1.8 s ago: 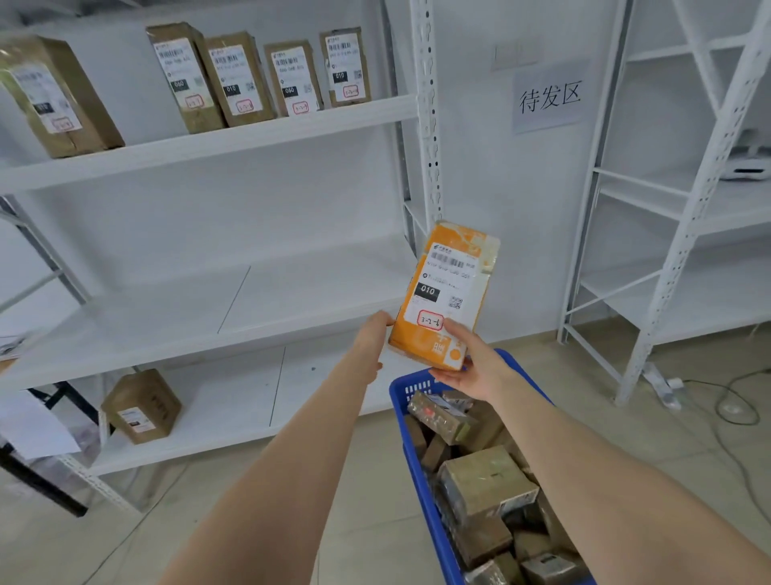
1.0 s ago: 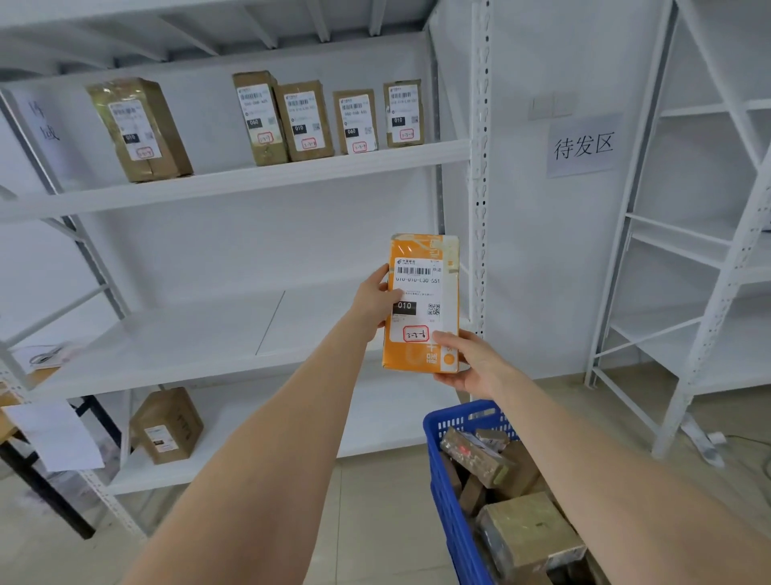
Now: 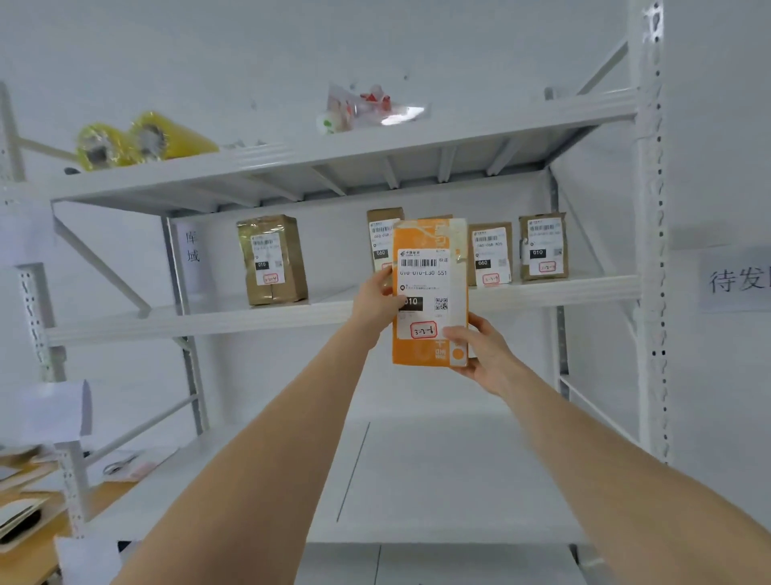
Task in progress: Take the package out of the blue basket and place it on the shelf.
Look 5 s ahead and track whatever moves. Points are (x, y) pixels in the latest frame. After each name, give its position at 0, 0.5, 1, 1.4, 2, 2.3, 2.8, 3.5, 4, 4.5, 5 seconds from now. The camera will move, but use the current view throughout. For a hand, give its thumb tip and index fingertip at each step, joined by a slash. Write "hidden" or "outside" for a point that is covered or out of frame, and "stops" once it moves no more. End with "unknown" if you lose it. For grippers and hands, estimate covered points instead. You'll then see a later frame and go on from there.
orange and white box: (430, 292) (343, 233) (333, 242) (350, 253) (351, 254) (346, 254) (348, 255) (351, 256) (353, 256) (349, 254) (345, 256)
left hand: (405, 298)/(396, 271) (315, 241)/(307, 224) (301, 251)/(297, 236) (320, 263)/(316, 246) (322, 266)/(316, 248) (316, 228)/(309, 197) (334, 228)/(333, 201) (335, 232)/(336, 205) (336, 233)/(338, 207) (332, 242)/(335, 212) (417, 312)/(427, 289)
right hand: (440, 335)/(455, 315) (348, 266)/(365, 251) (332, 267)/(347, 249) (356, 274)/(359, 262) (358, 275)/(364, 268) (347, 266)/(355, 239) (334, 276)/(342, 253) (335, 273)/(344, 256) (338, 273)/(346, 257) (345, 271)/(349, 254) (436, 322)/(448, 306)

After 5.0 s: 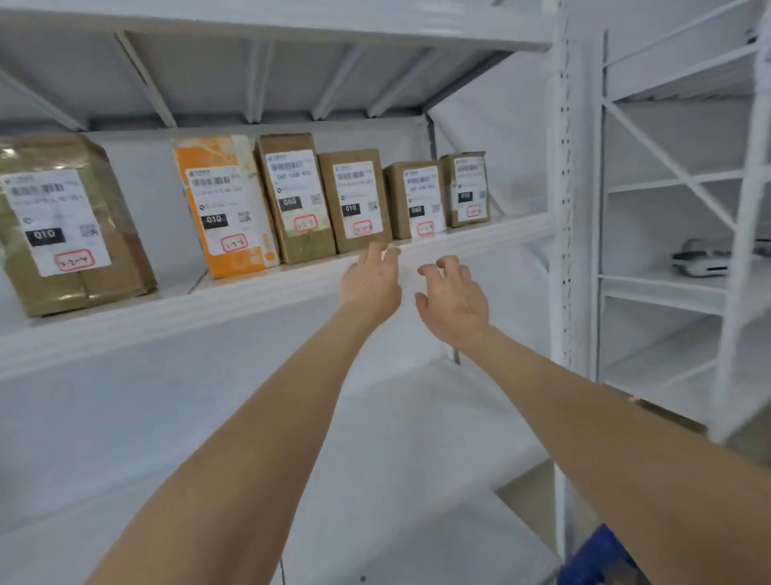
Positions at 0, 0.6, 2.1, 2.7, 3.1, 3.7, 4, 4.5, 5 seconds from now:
brown box with 060 label: hidden outside (676, 566) (753, 486) outside (660, 482) (481, 541) (65, 503) outside
left hand: (388, 280)/(391, 248) (710, 574)/(682, 532) (702, 582)/outside (701, 450)/(663, 422) (728, 437)/(682, 401) (605, 449)/(561, 394) (410, 520)/(386, 434) outside outside
right hand: (419, 290)/(424, 267) outside/(766, 541) (730, 566)/(747, 583) outside outside (722, 549)/(707, 533) outside (127, 584)/(178, 541) outside

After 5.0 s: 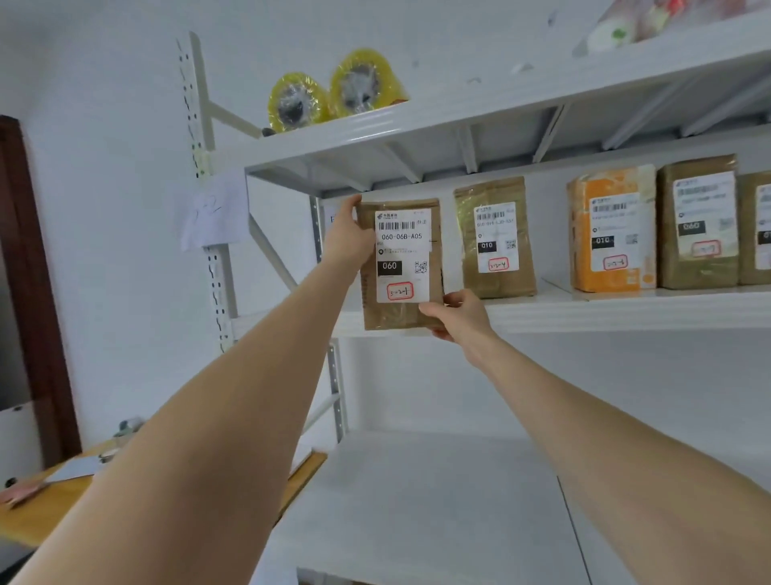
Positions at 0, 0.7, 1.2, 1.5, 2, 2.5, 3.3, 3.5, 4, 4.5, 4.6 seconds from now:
brown box with 060 label: (401, 264) (336, 255) (331, 267) (327, 268) (332, 268) (337, 268) (333, 267) (330, 266) (330, 266) hidden hidden
left hand: (368, 229)/(359, 196) (298, 229)/(294, 207) (289, 243)/(284, 226) (292, 242)/(297, 218) (299, 249)/(304, 220) (304, 252)/(310, 224) (300, 250)/(307, 222) (317, 253)/(324, 227) (498, 333)/(517, 305) outside outside
right hand: (418, 306)/(441, 300) (322, 289)/(344, 284) (320, 300)/(341, 288) (316, 294)/(327, 265) (308, 300)/(320, 278) (313, 295)/(325, 284) (312, 291)/(322, 283) (330, 291)/(339, 280) (520, 364)/(539, 347) outside unknown

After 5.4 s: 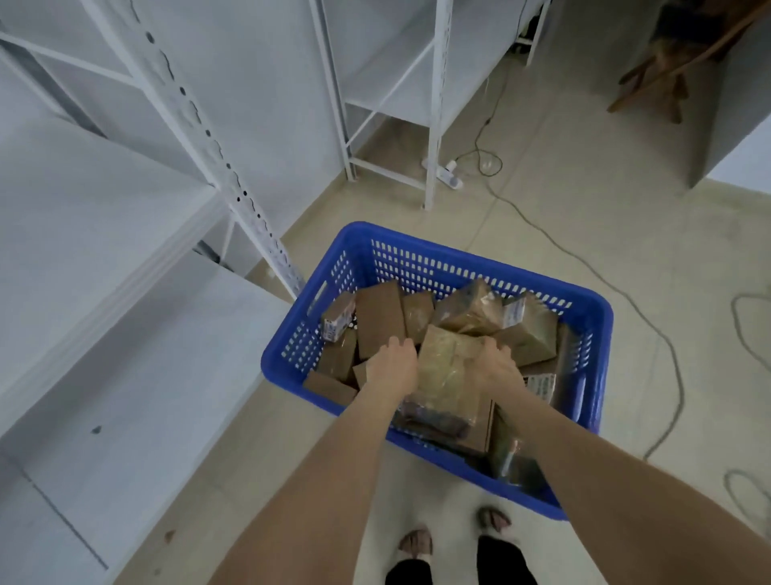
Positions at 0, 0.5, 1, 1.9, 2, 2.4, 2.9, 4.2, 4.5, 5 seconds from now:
long taped brown box with blue-marked label: (446, 378) (451, 375) (425, 331) (363, 257) (360, 257) (344, 242) (381, 240) (329, 179) (297, 199) outside
left hand: (410, 365)/(407, 350) (442, 374)/(410, 361) (416, 334)/(388, 314) (272, 225)/(282, 259) (263, 232)/(276, 260) (260, 221)/(270, 254) (252, 201)/(282, 244) (224, 111)/(156, 53) (162, 145)/(78, 61) unknown
right hand: (467, 357)/(486, 341) (460, 361)/(475, 367) (442, 294)/(448, 309) (403, 280)/(371, 214) (395, 284)/(367, 209) (392, 250)/(366, 167) (418, 177)/(420, 205) (372, 240)/(379, 242) (348, 270)/(358, 265) (109, 476)/(147, 437)

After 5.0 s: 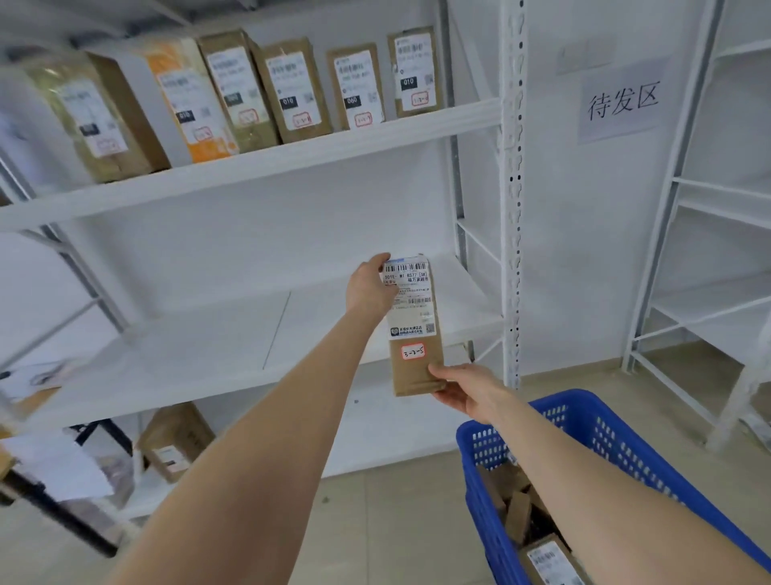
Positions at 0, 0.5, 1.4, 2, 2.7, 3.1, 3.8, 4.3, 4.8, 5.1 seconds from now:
long taped brown box with blue-marked label: (413, 324) (252, 278) (109, 101) (148, 114) (153, 116) (149, 118) (156, 117) (164, 117) (163, 117) (161, 129)
left hand: (387, 288)/(385, 254) (183, 239)/(179, 191) (17, 57)/outside (80, 79)/(57, 41) (81, 83)/(59, 43) (82, 88)/(72, 36) (96, 101)/(88, 42) (102, 101)/(102, 46) (99, 94)/(101, 43) (126, 109)/(118, 60)
right hand: (425, 370)/(432, 373) (236, 335)/(258, 335) (118, 156)/(137, 149) (151, 154)/(151, 154) (151, 154)/(158, 154) (125, 160)/(121, 125) (130, 162)/(136, 135) (134, 157)/(147, 139) (136, 154)/(143, 134) (150, 151)/(156, 128)

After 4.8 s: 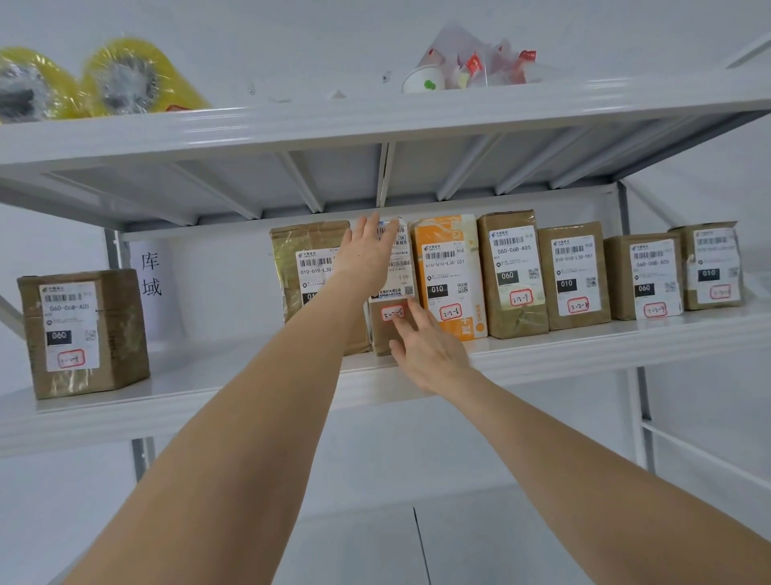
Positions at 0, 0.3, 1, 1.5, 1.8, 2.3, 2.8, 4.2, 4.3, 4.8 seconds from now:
long taped brown box with blue-marked label: (392, 289) (385, 311) stops
left hand: (365, 262)/(392, 212) (405, 281)/(421, 229) (764, 507)/outside outside outside unknown
right hand: (390, 335)/(394, 309) (418, 334)/(424, 305) outside unknown

